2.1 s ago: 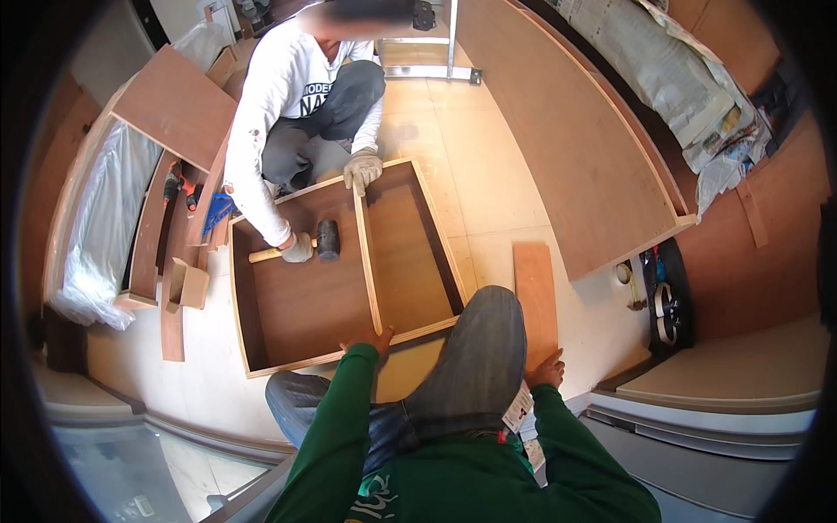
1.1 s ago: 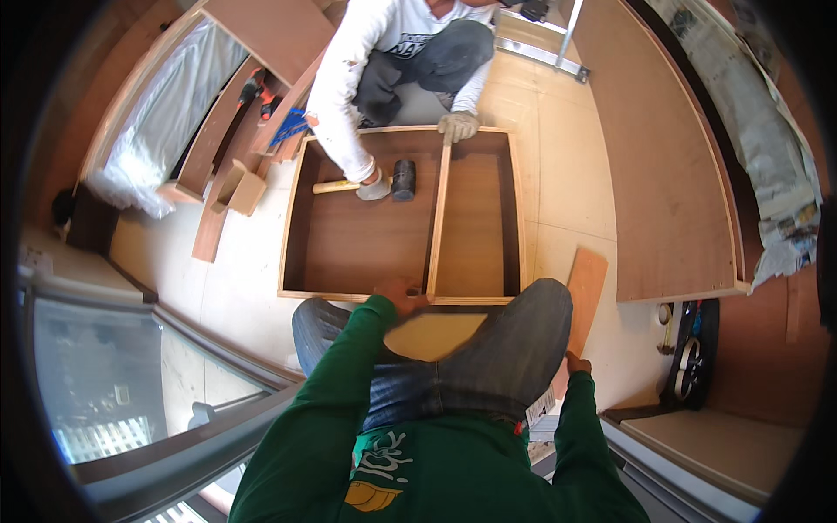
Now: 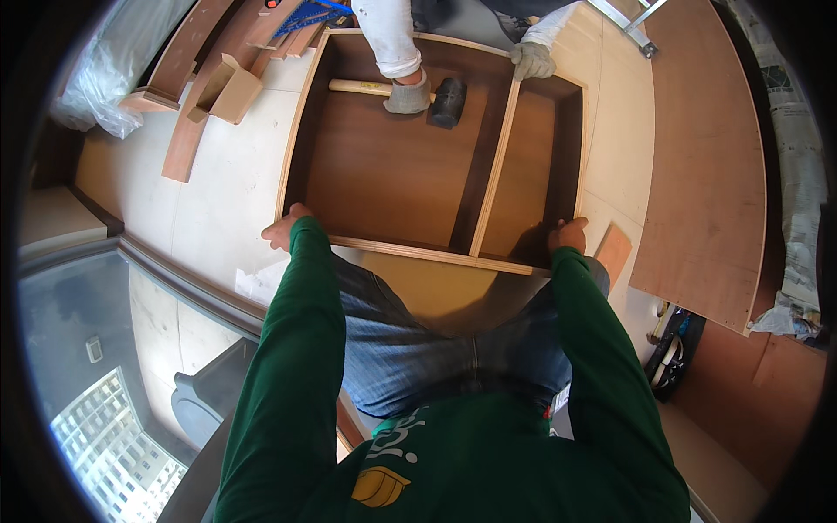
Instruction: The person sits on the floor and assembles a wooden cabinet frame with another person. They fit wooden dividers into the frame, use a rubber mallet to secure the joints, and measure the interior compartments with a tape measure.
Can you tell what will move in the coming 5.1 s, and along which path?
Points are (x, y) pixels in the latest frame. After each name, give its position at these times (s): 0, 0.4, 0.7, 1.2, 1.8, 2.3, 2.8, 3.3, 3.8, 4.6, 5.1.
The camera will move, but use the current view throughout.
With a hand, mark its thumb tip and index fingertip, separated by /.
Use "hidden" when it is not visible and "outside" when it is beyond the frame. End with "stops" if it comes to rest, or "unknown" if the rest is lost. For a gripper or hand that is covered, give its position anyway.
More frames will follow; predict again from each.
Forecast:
left hand: (293, 213)/(275, 233) (293, 204)/(271, 223) (400, 200)/(358, 178) (444, 258)/(437, 232) (439, 255)/(431, 235) (444, 255)/(439, 237) (447, 254)/(443, 241) stops
right hand: (561, 222)/(574, 225) (556, 225)/(570, 219) (545, 222)/(562, 214) (537, 219)/(557, 215) (539, 220)/(557, 214) (543, 220)/(559, 214) (546, 220)/(561, 211) stops

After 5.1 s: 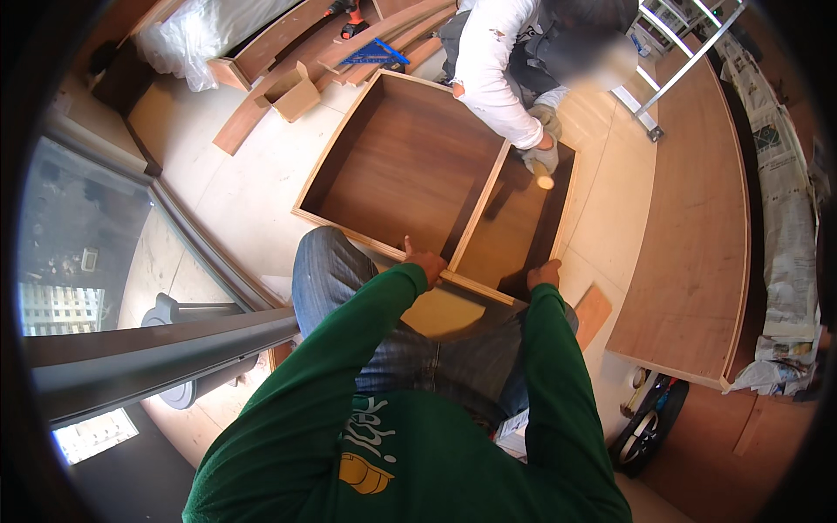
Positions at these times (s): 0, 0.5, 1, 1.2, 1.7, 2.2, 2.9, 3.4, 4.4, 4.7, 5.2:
left hand: (437, 282)/(437, 272) (437, 283)/(438, 272) (438, 282)/(437, 273) (437, 282)/(435, 273) (433, 282)/(431, 274) (385, 239)/(378, 206) (340, 237)/(328, 222) (331, 226)/(321, 208) (374, 248)/(366, 234) (376, 250)/(363, 229) (307, 215)/(285, 204)
right hand: (536, 270)/(549, 265) (537, 272)/(550, 266) (538, 270)/(550, 264) (536, 271)/(549, 265) (535, 271)/(550, 265) (534, 272)/(548, 266) (520, 268)/(540, 265) (518, 263)/(534, 262) (524, 268)/(542, 266) (532, 268)/(546, 263) (534, 270)/(551, 263)

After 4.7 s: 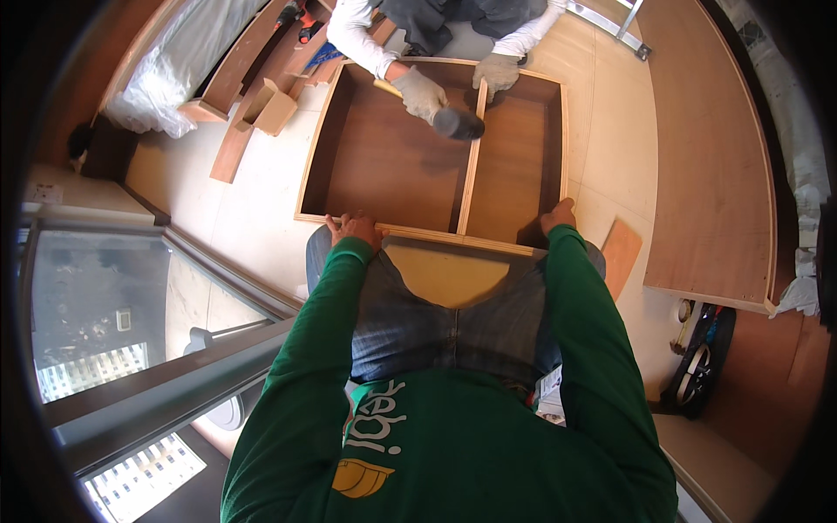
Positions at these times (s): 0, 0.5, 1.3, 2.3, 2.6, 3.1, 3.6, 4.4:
wooden divider board: (619, 259) (619, 259) (619, 259) (619, 259) (619, 259) (619, 252) (590, 279) (613, 235)
left hand: (385, 233)/(369, 216) (312, 217)/(290, 213) (325, 214)/(297, 215) (326, 215)/(300, 218) (325, 216)/(298, 218) (325, 213)/(301, 224) (331, 192)/(311, 186) (547, 273)/(535, 226)
right hand: (549, 215)/(563, 207) (552, 216)/(567, 206) (552, 218)/(567, 209) (552, 217)/(566, 209) (550, 218)/(564, 210) (606, 263)/(630, 266) (567, 332)/(594, 331) (633, 343)/(595, 302)

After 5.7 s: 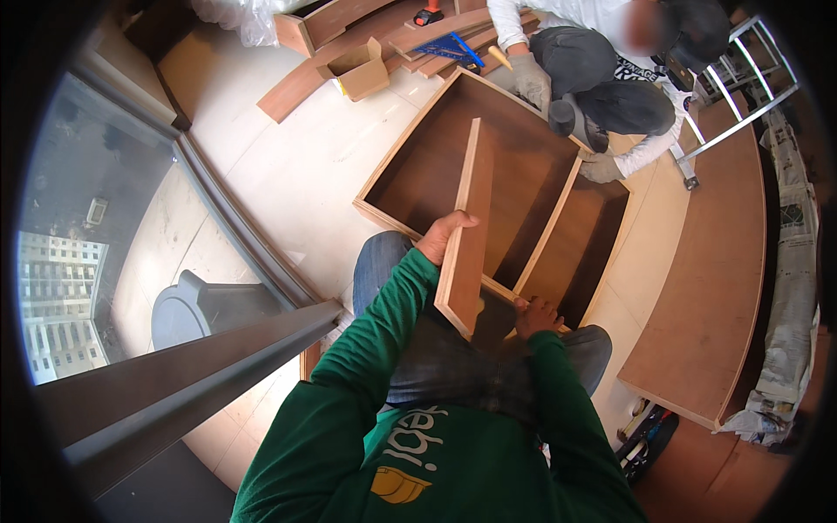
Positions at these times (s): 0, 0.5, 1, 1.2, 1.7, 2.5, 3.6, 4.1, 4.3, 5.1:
wooden divider board: (467, 225) (484, 242) (500, 215) (507, 197) (493, 185) (489, 188) (483, 175) (484, 174) (478, 168) (461, 156)
left hand: (473, 218)/(484, 224) (458, 223)/(508, 225) (479, 228)/(453, 223) (503, 216)/(496, 230) (493, 190)/(488, 204) (487, 192)/(488, 210) (486, 198)/(481, 202) (485, 191)/(479, 198) (479, 186)/(470, 193) (441, 185)/(436, 175)
right hand: (519, 299)/(539, 300) (535, 288)/(518, 296) (496, 267)/(502, 269) (472, 248)/(483, 248) (546, 307)/(563, 298) (531, 311)/(540, 314) (535, 314)/(543, 313) stops

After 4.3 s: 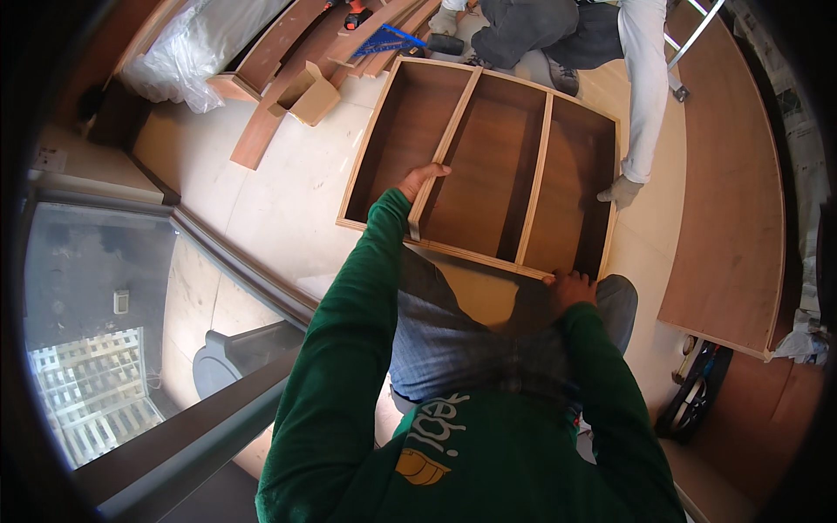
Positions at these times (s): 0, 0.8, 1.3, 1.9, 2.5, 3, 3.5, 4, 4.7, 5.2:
wooden divider board: (442, 152) (428, 144) (441, 149) (449, 149) (444, 148) (438, 151) (424, 146) (448, 141) (461, 151) (454, 156)
left hand: (448, 170)/(445, 178) (416, 179)/(413, 169) (434, 184)/(431, 183) (437, 183)/(436, 187) (438, 182)/(427, 182) (434, 217)/(409, 220) (424, 222)/(409, 221) (428, 210)/(411, 213) (442, 225)/(423, 234) (436, 228)/(419, 236)
right hand: (550, 280)/(559, 277) (549, 284)/(556, 277) (549, 285)/(555, 279) (550, 282)/(560, 277) (496, 289)/(505, 277) (536, 256)/(544, 266) (536, 258)/(543, 265) (536, 254)/(543, 263) (457, 119)/(478, 123) (452, 126)/(480, 115)

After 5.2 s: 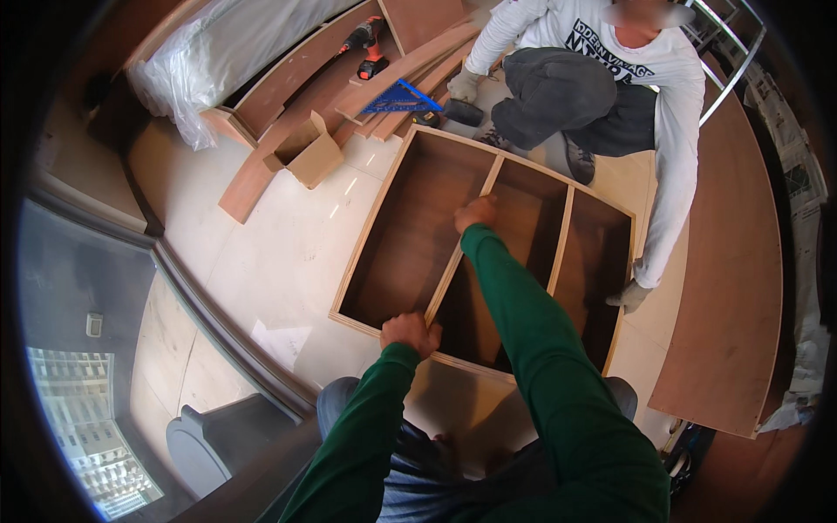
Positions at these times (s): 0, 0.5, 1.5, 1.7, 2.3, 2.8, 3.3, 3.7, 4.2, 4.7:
wooden divider board: (462, 246) (458, 245) (464, 235) (463, 235) (464, 232) (459, 229) stops
left hand: (436, 326)/(416, 331) (433, 324)/(414, 329) (437, 321)/(412, 325) (436, 320)/(411, 320) (431, 314)/(409, 310) (429, 313)/(404, 310) (430, 311)/(407, 309) (437, 312)/(418, 306) (436, 310)/(417, 304) (429, 313)/(410, 308)
right hand: (462, 208)/(493, 198) (467, 175)/(487, 173) (511, 363)/(503, 329) (522, 377)/(528, 339) (613, 366)/(608, 369) (586, 369)/(572, 376) (590, 365)/(579, 376) (609, 368)/(601, 380) (599, 362)/(592, 374) (587, 363)/(582, 374)

